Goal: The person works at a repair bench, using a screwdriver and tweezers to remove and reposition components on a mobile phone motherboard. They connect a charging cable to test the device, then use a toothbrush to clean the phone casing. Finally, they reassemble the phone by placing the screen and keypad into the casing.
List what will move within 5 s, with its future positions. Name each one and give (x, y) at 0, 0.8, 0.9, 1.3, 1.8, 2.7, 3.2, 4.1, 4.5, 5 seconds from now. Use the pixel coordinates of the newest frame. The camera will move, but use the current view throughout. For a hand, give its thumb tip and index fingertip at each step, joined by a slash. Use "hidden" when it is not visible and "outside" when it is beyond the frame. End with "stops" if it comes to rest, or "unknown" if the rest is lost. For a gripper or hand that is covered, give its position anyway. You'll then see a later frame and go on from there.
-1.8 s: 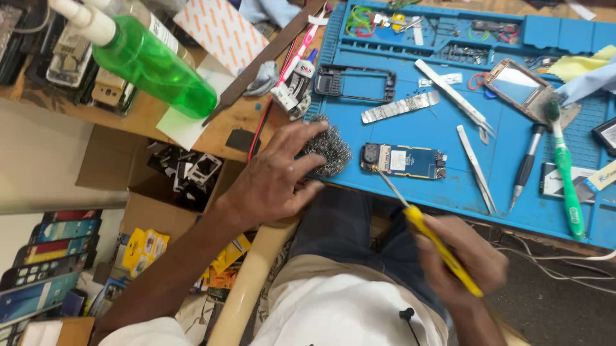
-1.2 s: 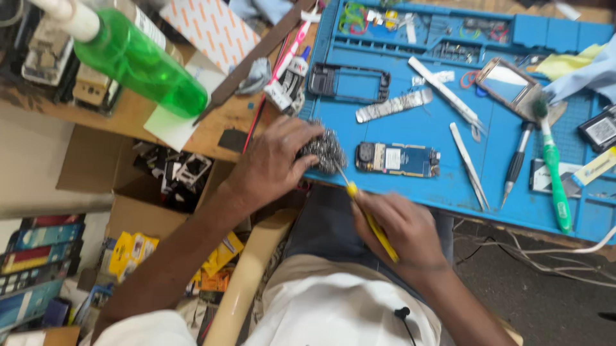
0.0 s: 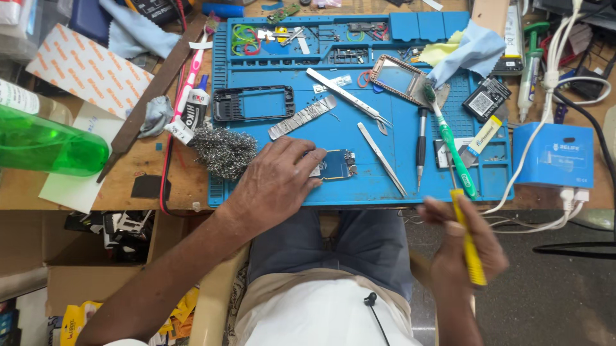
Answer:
slim yellow soldering iron: (465, 229) (455, 203) (440, 205) (435, 196) (407, 183) (405, 192) (435, 198) (440, 186) (401, 182) (590, 224)
blue phone motherboard: (325, 165) (330, 178) (329, 179) (329, 177) (331, 162) (322, 129) (325, 131) (326, 128) (317, 139) (304, 149)
left hand: (317, 185)/(322, 153) (329, 197)/(335, 169) (329, 199)/(336, 169) (328, 197)/(337, 168) (322, 186)/(337, 149) (322, 147)/(313, 112) (322, 149)/(308, 96) (322, 148)/(301, 90) (325, 154)/(289, 107) (300, 160)/(282, 110)
right hand: (442, 219)/(453, 199) (434, 194)/(447, 172) (426, 200)/(432, 175) (409, 188)/(416, 173) (370, 188)/(389, 156) (359, 193)/(385, 158) (422, 192)/(424, 175) (413, 179)/(409, 172) (365, 181)/(385, 159) outside

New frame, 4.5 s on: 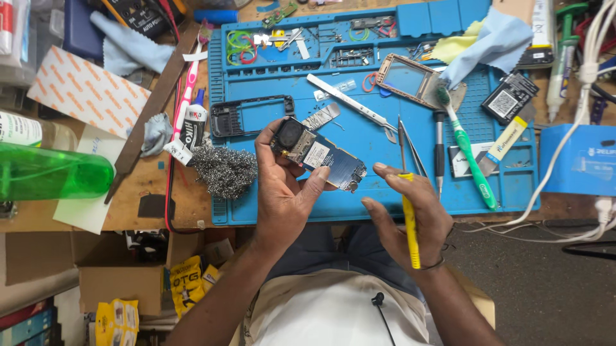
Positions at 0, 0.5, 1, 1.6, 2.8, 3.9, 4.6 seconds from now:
slim yellow soldering iron: (409, 207) outside outside outside outside stops
blue phone motherboard: (319, 155) (312, 165) (288, 150) (304, 159) (336, 176) stops
white charging cable: (568, 237) (568, 237) (568, 237) (568, 237) (568, 237) (550, 289) (493, 339)
left hand: (327, 170)/(288, 120) (303, 173)/(282, 120) (277, 147)/(259, 108) (290, 160)/(273, 110) (341, 293)/(350, 262) (504, 301)/(503, 310) (403, 249)/(406, 258)
right hand: (371, 199)/(393, 177) outside outside outside (477, 244)/(477, 235) (454, 334)/(463, 308) outside

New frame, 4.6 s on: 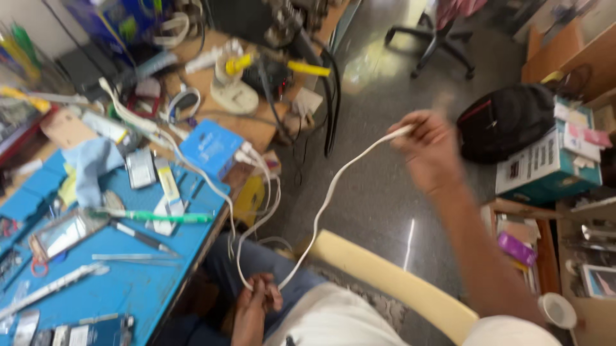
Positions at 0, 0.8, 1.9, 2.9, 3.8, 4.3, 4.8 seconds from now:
blue phone motherboard: (87, 334) (87, 334) (87, 334) (87, 334) (140, 319) (146, 322) (145, 322)
white charging cable: (303, 255) (311, 277) (302, 261) (282, 248) outside outside outside
left hand: (260, 272)/(272, 271) outside/(227, 325) (292, 277)/(290, 267) (285, 320)/(301, 289) (158, 337)/(145, 296) (165, 335)/(150, 295) (164, 335)/(149, 295)
right hand: (399, 140)/(409, 123) (345, 144)/(345, 137) (297, 230)/(300, 234) (302, 196)/(294, 185) (210, 260)/(201, 256) (202, 281)/(192, 277) (200, 284)/(190, 277)

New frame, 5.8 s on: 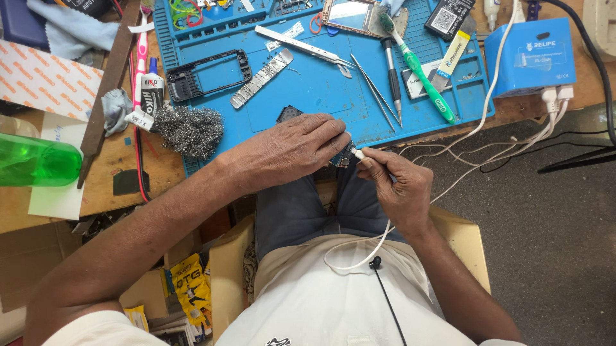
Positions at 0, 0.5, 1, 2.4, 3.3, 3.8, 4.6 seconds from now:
blue phone motherboard: (322, 139) (319, 137) (327, 115) (309, 100) stops
white charging cable: (356, 266) (361, 271) (381, 279) (322, 214) stops
multimeter probe with red lead: hidden hidden hidden (209, 196) (235, 256) (311, 219) (268, 114)
multimeter probe with black lead: hidden hidden hidden (208, 191) (239, 262) (298, 237) (411, 103)
left hand: (319, 162)/(347, 134) (314, 162)/(343, 133) (323, 72)/(341, 31) (216, 194)/(218, 189) (221, 315)/(199, 309) (313, 215)/(306, 191) (303, 123)/(287, 109)
right hand: (366, 160)/(365, 147) (370, 164)/(375, 140) (355, 143)/(355, 132) (291, 249)/(282, 236) (261, 279)/(234, 241) (317, 208)/(309, 182) (372, 110)/(367, 104)

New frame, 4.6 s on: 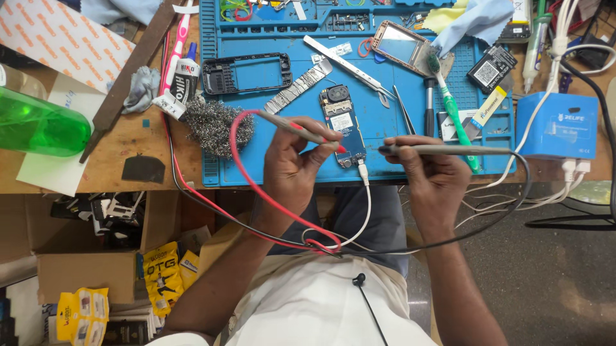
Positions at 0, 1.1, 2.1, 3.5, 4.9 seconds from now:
blue phone motherboard: (343, 125) (343, 125) (343, 125) (343, 125) (342, 151)
white charging cable: (342, 245) (342, 245) (342, 245) (342, 245) (337, 308)
multimeter probe with red lead: (300, 131) (324, 137) (322, 136) (331, 132) hidden
multimeter probe with black lead: (443, 150) (422, 144) (420, 142) (422, 139) hidden
left hand: (333, 147)/(321, 131) (351, 151)/(341, 136) (348, 151)/(339, 135) (353, 146)/(339, 131) (227, 247)/(237, 208)
right hand: (402, 147)/(398, 140) (383, 146)/(381, 144) (383, 144)/(379, 141) (385, 143)/(384, 138) (338, 183)/(365, 141)

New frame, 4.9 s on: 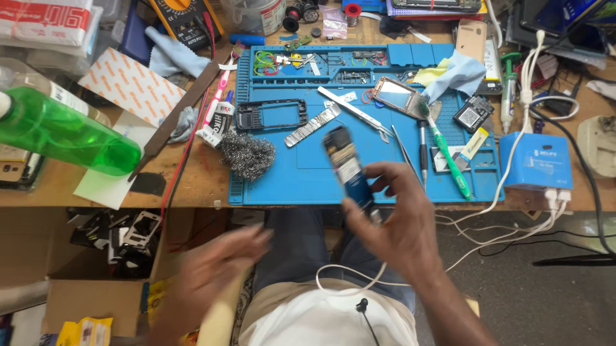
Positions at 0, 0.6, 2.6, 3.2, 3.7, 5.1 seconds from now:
steel wool ball: (248, 155) (248, 155) (246, 157) (256, 157) (204, 160) (211, 174)
blue phone motherboard: (349, 173) (343, 170) (340, 156) stops
white charging cable: (346, 290) (353, 269) (404, 213) stops
left hand: (244, 260)/(255, 226) (345, 190)/(352, 174) (306, 171)/(302, 155) (263, 182)/(255, 155) (201, 187)/(208, 165) (298, 153)/(298, 136)
right hand: (346, 202)/(369, 166) (366, 221)/(355, 221) outside (399, 172)/(408, 167) (394, 170)/(400, 163) (360, 175)/(374, 131)

